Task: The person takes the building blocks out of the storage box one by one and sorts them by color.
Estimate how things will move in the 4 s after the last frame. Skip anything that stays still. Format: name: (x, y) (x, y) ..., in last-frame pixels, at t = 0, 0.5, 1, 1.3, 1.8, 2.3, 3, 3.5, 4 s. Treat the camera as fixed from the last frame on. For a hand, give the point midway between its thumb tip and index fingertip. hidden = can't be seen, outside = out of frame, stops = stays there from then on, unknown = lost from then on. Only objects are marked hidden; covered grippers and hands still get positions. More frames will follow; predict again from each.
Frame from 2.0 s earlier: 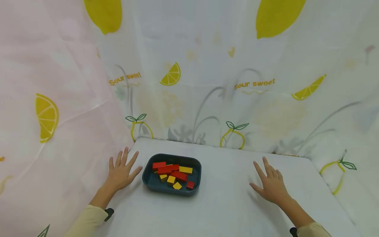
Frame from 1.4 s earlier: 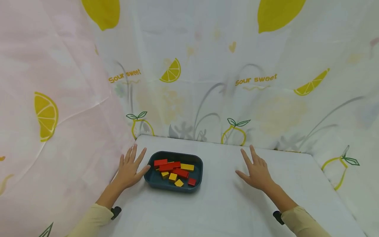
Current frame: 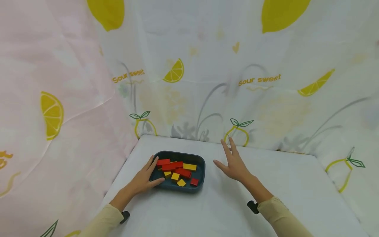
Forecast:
right hand: (215, 152) (203, 150) (190, 154) (180, 155) (171, 156) (166, 157) (163, 158) (161, 160) (162, 161)

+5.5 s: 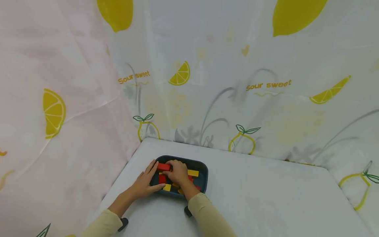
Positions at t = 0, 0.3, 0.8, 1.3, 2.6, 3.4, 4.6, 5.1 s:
red arch block: (164, 167) (164, 168) (163, 167) (165, 165) (192, 150) (211, 162) (210, 165) (210, 165)
left hand: (158, 173) (158, 173) (157, 173) (156, 173) (146, 175) (146, 175) unknown
right hand: (161, 168) (160, 169) (161, 168) (162, 166) (189, 151) (209, 164) (208, 168) (209, 167)

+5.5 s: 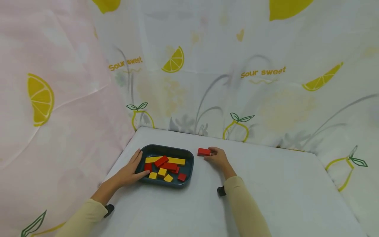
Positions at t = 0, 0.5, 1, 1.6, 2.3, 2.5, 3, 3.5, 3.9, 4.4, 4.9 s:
right hand: (203, 154) (205, 150) (203, 140) (189, 142) (163, 156) (161, 158) (163, 163) (163, 166) (163, 163) (160, 162) (156, 163)

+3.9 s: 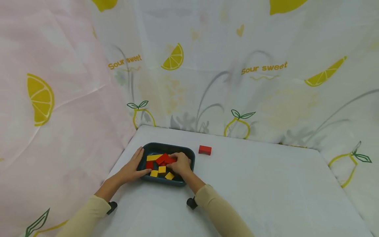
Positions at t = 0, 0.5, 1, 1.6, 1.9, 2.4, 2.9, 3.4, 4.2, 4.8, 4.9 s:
red rectangular block: (170, 160) (168, 158) (166, 160) (165, 159) (164, 158) (167, 154) (171, 148) (181, 144) (211, 142) (222, 148) (221, 150)
right hand: (164, 161) (162, 160) (157, 161) (156, 160) (155, 160) (159, 155) (162, 150) (174, 145) (203, 144) (216, 150) (216, 151)

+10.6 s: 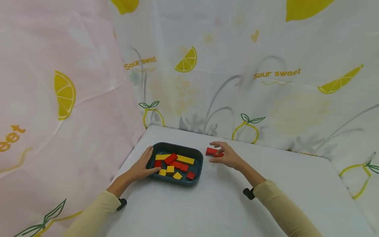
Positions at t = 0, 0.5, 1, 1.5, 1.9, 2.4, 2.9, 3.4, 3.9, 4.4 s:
right hand: (207, 152) (184, 156) (169, 155) (166, 154) (165, 157) stops

